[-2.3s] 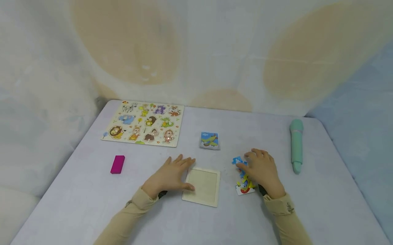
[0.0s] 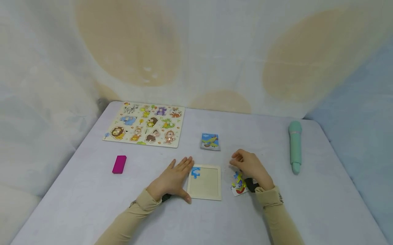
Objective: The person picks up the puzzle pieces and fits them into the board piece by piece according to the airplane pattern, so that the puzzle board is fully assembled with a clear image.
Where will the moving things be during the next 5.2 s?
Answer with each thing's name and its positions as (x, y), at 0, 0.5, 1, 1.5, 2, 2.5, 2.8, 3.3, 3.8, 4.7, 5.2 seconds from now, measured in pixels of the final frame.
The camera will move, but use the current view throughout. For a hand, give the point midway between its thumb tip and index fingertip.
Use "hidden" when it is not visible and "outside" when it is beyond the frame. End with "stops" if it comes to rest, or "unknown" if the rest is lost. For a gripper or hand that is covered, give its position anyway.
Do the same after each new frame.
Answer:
blue sky edge puzzle piece: (237, 165) (234, 164) (204, 172) stops
blue and yellow wingtip puzzle piece: (250, 166) (250, 166) (250, 166) (250, 166) (250, 166) (249, 166) (247, 166) (244, 166) (230, 167) (195, 181) (196, 181)
right hand: (231, 162) (235, 164) (208, 169) (209, 171) (216, 165) (250, 163) (245, 166) (247, 169) (230, 166) (198, 177) (200, 176)

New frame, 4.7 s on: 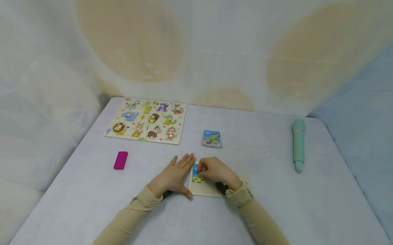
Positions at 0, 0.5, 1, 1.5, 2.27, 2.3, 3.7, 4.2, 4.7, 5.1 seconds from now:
red airplane tail puzzle piece: hidden hidden hidden (239, 171) (221, 170) (220, 170) (217, 168) (215, 170) stops
right hand: (199, 174) (201, 174) (232, 170) (237, 169) (224, 164) (223, 165) (220, 169) (216, 169) (218, 168) (232, 174)

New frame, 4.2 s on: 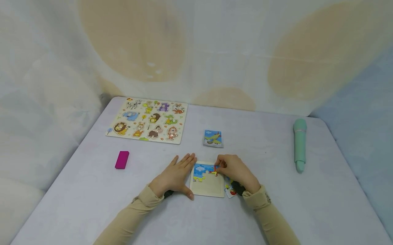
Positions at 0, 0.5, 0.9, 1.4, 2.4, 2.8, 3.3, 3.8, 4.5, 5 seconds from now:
yellow airplane body puzzle piece: hidden hidden (230, 177) (230, 177) (242, 173) (250, 164) (255, 164) (253, 168) (256, 153) (220, 170)
white and red corner puzzle piece: (230, 193) (230, 193) (230, 193) (230, 193) (233, 183) (237, 169) stops
airplane nose and wheel puzzle piece: hidden hidden hidden hidden hidden (244, 172) hidden hidden (256, 168) (251, 168)
right hand: (217, 169) (219, 168) (233, 174) (235, 179) (241, 177) (251, 167) (256, 166) (254, 168) (251, 155) (220, 167)

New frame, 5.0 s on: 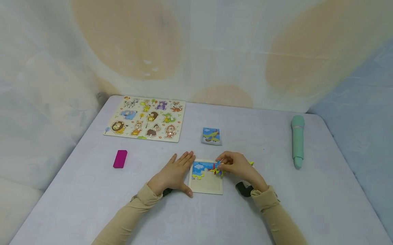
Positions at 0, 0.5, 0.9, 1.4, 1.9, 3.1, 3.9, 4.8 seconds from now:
yellow airplane body puzzle piece: (218, 167) (208, 177) stops
white and red corner puzzle piece: (235, 166) (235, 166) (235, 166) (235, 166) (234, 167) (198, 183) stops
right hand: (218, 165) (208, 172) (207, 173) (211, 172) (235, 165) (198, 175) (215, 164) (245, 165)

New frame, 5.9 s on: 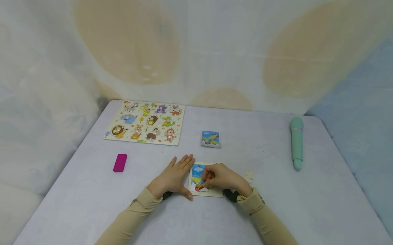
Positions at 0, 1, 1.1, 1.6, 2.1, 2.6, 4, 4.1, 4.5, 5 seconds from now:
blue and yellow edge puzzle piece: (249, 176) (249, 176) (249, 176) (249, 176) (249, 177) (239, 171) (215, 178) stops
right hand: (204, 183) (204, 182) (208, 179) (246, 172) (250, 177) (244, 170) (214, 175) stops

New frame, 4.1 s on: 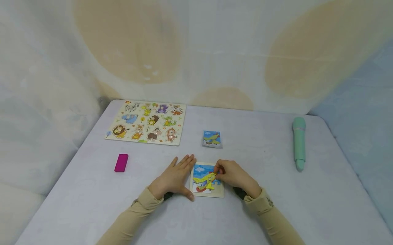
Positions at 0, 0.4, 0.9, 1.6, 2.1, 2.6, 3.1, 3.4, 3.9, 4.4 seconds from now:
yellow and white corner puzzle piece: (244, 190) (244, 190) (244, 190) (244, 190) (242, 182) (230, 171) (232, 169) (233, 169) (215, 187) (215, 188)
right hand: (216, 176) (215, 174) (215, 176) (236, 178) (243, 182) (229, 172) (233, 172) (233, 170) (216, 183) (216, 182)

